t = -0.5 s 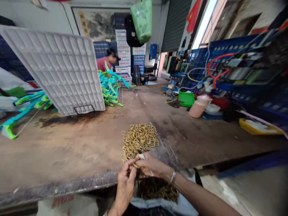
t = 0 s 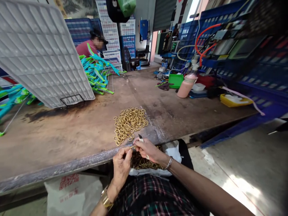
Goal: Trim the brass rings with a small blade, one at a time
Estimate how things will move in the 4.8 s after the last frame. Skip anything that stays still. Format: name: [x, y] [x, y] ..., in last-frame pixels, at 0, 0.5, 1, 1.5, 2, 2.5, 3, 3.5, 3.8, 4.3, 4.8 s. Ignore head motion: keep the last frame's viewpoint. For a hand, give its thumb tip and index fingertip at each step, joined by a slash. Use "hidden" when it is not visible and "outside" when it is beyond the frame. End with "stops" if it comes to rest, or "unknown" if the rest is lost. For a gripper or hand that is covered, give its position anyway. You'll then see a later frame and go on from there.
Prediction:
small trimming blade: [141, 139] [143, 145] [140, 149] [138, 152] [136, 152] [133, 135] [134, 131] [134, 133] [136, 140] stops
small bunch of brass rings: hidden hidden hidden hidden hidden [126, 162] [126, 158] [125, 156] hidden hidden hidden
left hand: [133, 150]/[134, 150] [136, 149]/[137, 156] [133, 148]/[135, 154] [134, 149]/[135, 157] [133, 152]/[133, 160] [128, 151]/[128, 152] [127, 149]/[126, 150] [126, 144]/[126, 147] [128, 142]/[129, 142] [132, 145]/[134, 149] [132, 145]/[134, 149]
right hand: [134, 144]/[134, 146] [138, 147]/[139, 151] [139, 149]/[137, 151] [140, 152]/[137, 152] [140, 150]/[137, 150] [133, 136]/[135, 133] [135, 133]/[134, 131] [135, 134]/[133, 133] [134, 141]/[133, 143] [133, 139]/[136, 148] [133, 141]/[134, 147]

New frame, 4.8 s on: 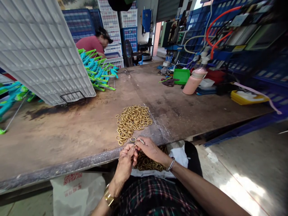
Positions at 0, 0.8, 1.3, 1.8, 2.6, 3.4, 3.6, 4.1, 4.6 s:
small trimming blade: [142, 141] [138, 148] [137, 149] [138, 141] [141, 139] [142, 142] [141, 143] [143, 144] [138, 150]
brass ring: [135, 146] [135, 148] [134, 149] [139, 154] hidden hidden hidden hidden hidden
brass ring: [133, 139] [133, 139] [133, 139] [133, 139] [136, 143] [135, 147] [135, 147] [135, 147] [135, 149]
left hand: [136, 146]/[137, 150] [134, 148]/[135, 154] [134, 147]/[133, 154] [136, 154]/[136, 162] [129, 149]/[128, 148] [136, 148]/[138, 153] [136, 148]/[137, 154] [135, 149]/[137, 153] [135, 149]/[135, 156]
right hand: [137, 141]/[138, 148] [140, 149]/[136, 147] [140, 149]/[136, 147] [142, 144]/[138, 142] [138, 141]/[137, 143] [137, 144]/[139, 150] [137, 145]/[138, 150] [139, 144]/[137, 149] [141, 150]/[138, 150]

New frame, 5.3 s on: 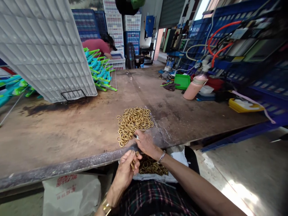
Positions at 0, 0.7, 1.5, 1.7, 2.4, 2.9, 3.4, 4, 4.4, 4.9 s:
small trimming blade: [136, 137] [145, 135] [144, 142] [144, 142] [141, 148] [141, 136] [135, 131] [140, 139] [140, 139] [137, 144]
small bunch of brass rings: [133, 164] [130, 158] hidden hidden hidden [136, 163] [130, 158] [130, 152] hidden hidden
brass ring: hidden [137, 134] [137, 145] [138, 145] [138, 147] [139, 148] hidden hidden hidden hidden
left hand: [135, 151]/[136, 159] [132, 145]/[132, 147] [139, 147]/[140, 152] [138, 147]/[141, 150] [138, 147]/[138, 153] [137, 149]/[139, 155] [132, 147]/[132, 149] [132, 140]/[133, 141] [135, 142]/[136, 146] [134, 142]/[135, 147]
right hand: [138, 138]/[136, 135] [140, 135]/[139, 137] [139, 143]/[139, 146] [139, 142]/[139, 147] [143, 150]/[140, 149] [144, 139]/[141, 136] [136, 132]/[135, 129] [137, 139]/[135, 138] [135, 138]/[135, 142] [139, 146]/[137, 146]

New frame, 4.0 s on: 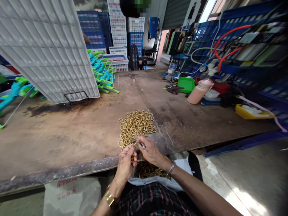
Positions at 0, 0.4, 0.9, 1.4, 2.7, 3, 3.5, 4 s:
small trimming blade: [142, 145] [142, 145] [139, 150] [139, 152] [151, 143] [155, 150] [154, 152] [149, 158]
brass ring: [135, 145] [136, 149] [137, 150] [136, 152] hidden hidden hidden hidden
brass ring: hidden hidden [138, 141] [138, 141] [147, 142] [148, 154] [150, 160] [146, 157]
left hand: [134, 146]/[135, 147] [137, 149]/[138, 152] [136, 149]/[137, 154] [138, 153]/[138, 159] [144, 160]/[144, 165] [145, 154]/[144, 152] [148, 159]/[149, 167] [144, 158]/[146, 165]
right hand: [140, 145]/[137, 144] [137, 144]/[137, 147] [141, 152]/[139, 151] [144, 150]/[140, 146] [147, 141]/[147, 147] [149, 153]/[151, 161] [148, 154]/[151, 161] [147, 158]/[145, 160]

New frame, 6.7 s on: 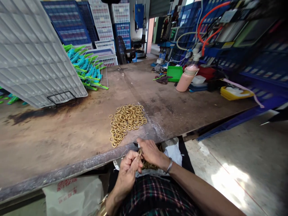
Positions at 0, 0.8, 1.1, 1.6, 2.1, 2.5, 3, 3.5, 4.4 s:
small trimming blade: [137, 144] [145, 123] [148, 124] [139, 134] [137, 137] [135, 135] [133, 143] [139, 131] [141, 116]
small bunch of brass rings: hidden [130, 159] hidden hidden hidden hidden hidden hidden [126, 148]
brass ring: hidden [141, 125] [141, 125] [133, 140] [131, 141] [130, 141] [131, 142] [135, 146] hidden
left hand: [139, 155]/[140, 161] [131, 148]/[132, 153] [131, 141]/[132, 141] [130, 137]/[132, 142] [130, 141]/[131, 146] [129, 141]/[131, 145] [128, 142]/[130, 148] [133, 145]/[134, 151] [127, 138]/[128, 142]
right hand: [140, 148]/[138, 144] [147, 123]/[145, 121] [145, 123]/[144, 126] [132, 137]/[136, 144] [130, 137]/[132, 141] [129, 136]/[130, 141] [137, 145]/[133, 144] [143, 133]/[139, 131] [139, 116]/[137, 117]

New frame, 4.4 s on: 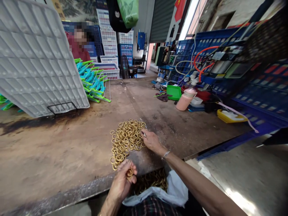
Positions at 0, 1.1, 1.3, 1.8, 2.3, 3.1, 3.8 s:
small trimming blade: [144, 134] [141, 160] [140, 160] [137, 164] [136, 163] [146, 144] [142, 156]
small bunch of brass rings: [130, 173] hidden hidden hidden hidden [129, 179] hidden
brass ring: [142, 133] [134, 165] [133, 166] [133, 166] [133, 168] hidden hidden
brass ring: hidden [143, 147] [143, 147] [143, 147] [143, 147] [143, 147] [134, 164]
left hand: [132, 160]/[132, 166] [134, 166]/[136, 172] [133, 167]/[135, 171] [131, 166]/[133, 171] [134, 169]/[135, 179] [132, 166]/[131, 170] [135, 166]/[136, 168]
right hand: [142, 134]/[140, 135] [135, 160]/[138, 167] [134, 161]/[137, 168] [138, 167]/[135, 167] [141, 163]/[138, 161] [146, 146]/[144, 144] [135, 159]/[137, 165]

